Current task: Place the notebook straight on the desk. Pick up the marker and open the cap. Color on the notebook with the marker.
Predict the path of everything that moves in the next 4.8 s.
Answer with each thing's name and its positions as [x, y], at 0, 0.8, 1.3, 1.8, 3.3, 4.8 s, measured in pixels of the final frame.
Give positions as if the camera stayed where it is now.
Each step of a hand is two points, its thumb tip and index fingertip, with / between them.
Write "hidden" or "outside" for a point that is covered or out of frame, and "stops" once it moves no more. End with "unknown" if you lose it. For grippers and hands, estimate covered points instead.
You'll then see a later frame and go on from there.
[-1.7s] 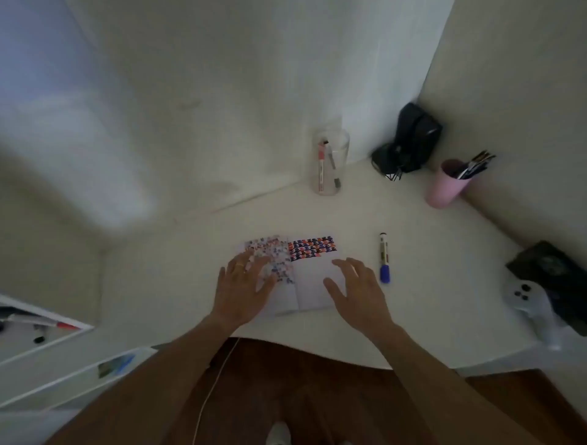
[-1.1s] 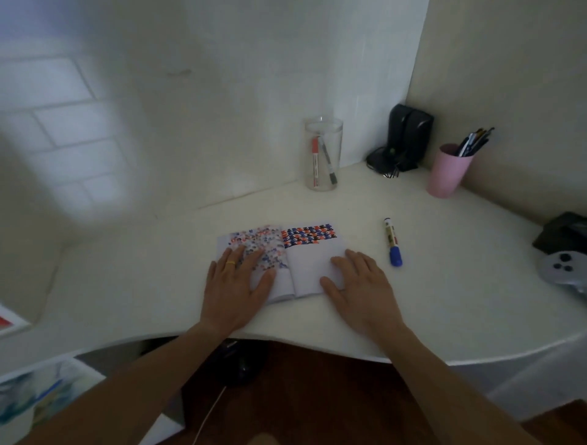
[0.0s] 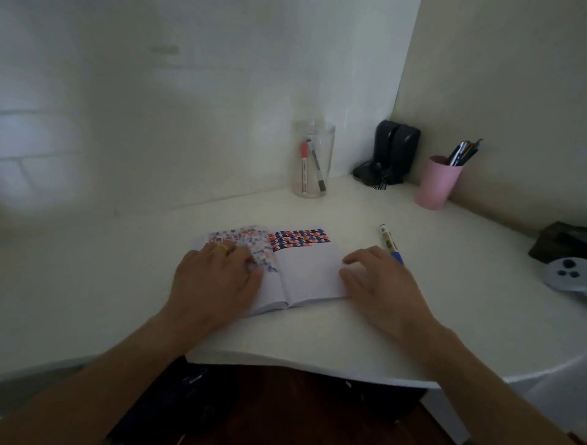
blue whiteboard marker: [390, 243] [343, 218] [331, 210] [327, 207] [352, 196] [342, 226]
blue marker cap: [397, 258] [341, 236] [307, 223] [306, 219] [261, 187] [286, 235]
left hand: [256, 266]/[246, 265] [285, 229]/[296, 234] [297, 221]/[301, 219] [305, 213]/[298, 225] [262, 177]/[253, 198] [291, 238]/[290, 228]
right hand: [342, 271]/[344, 264] [343, 223]/[339, 203] [318, 209]/[321, 213] [316, 201]/[311, 217] [342, 188]/[336, 198] [317, 232]/[320, 234]

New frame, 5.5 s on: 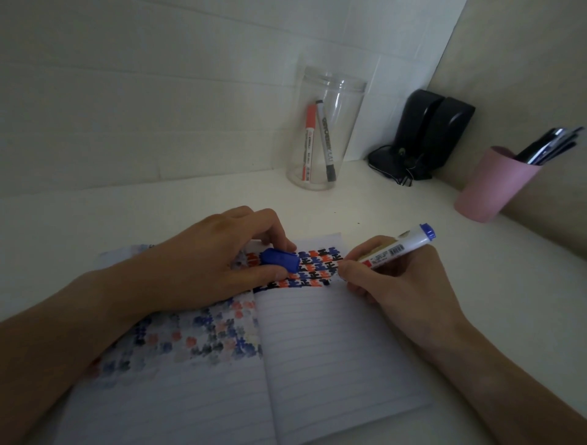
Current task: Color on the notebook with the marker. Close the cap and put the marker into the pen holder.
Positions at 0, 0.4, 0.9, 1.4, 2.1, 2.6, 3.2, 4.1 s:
blue whiteboard marker: [385, 253] [390, 251] [387, 252] [389, 251] [387, 239] [376, 237] [371, 234] [339, 261]
blue marker cap: [280, 261] [280, 260] [280, 260] [280, 261] [287, 252] [290, 235] [296, 223] [290, 234]
left hand: [292, 272]/[291, 251] [290, 272]/[290, 251] [289, 273]/[289, 252] [289, 272]/[289, 251] [292, 265]/[286, 243] [295, 253]/[287, 231] [294, 239]/[291, 218] [305, 226]/[301, 242]
right hand: [340, 266]/[344, 266] [343, 261]/[348, 263] [338, 261]/[344, 264] [342, 267]/[348, 269] [363, 238]/[360, 232] [377, 235]/[355, 229] [374, 234]/[353, 224] [326, 266]/[319, 247]

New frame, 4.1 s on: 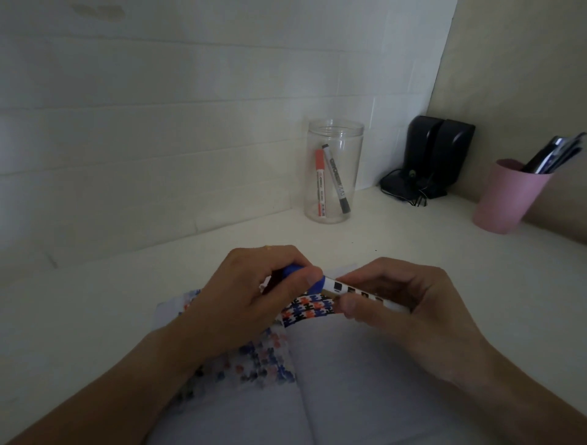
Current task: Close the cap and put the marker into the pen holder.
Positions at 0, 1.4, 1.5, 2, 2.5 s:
blue whiteboard marker: [353, 294] [338, 93] [335, 121] [327, 180] [327, 180]
blue marker cap: [305, 278] [350, 49] [339, 83] [313, 152] [313, 152]
left hand: [319, 267]/[318, 280] [277, 261]/[280, 264] [277, 261]/[281, 266] [278, 261]/[280, 265] [288, 271]/[293, 268]
right hand: [341, 300]/[334, 283] [353, 89]/[365, 63] [349, 111]/[350, 91] [345, 120]/[337, 114] [353, 261]/[349, 246]

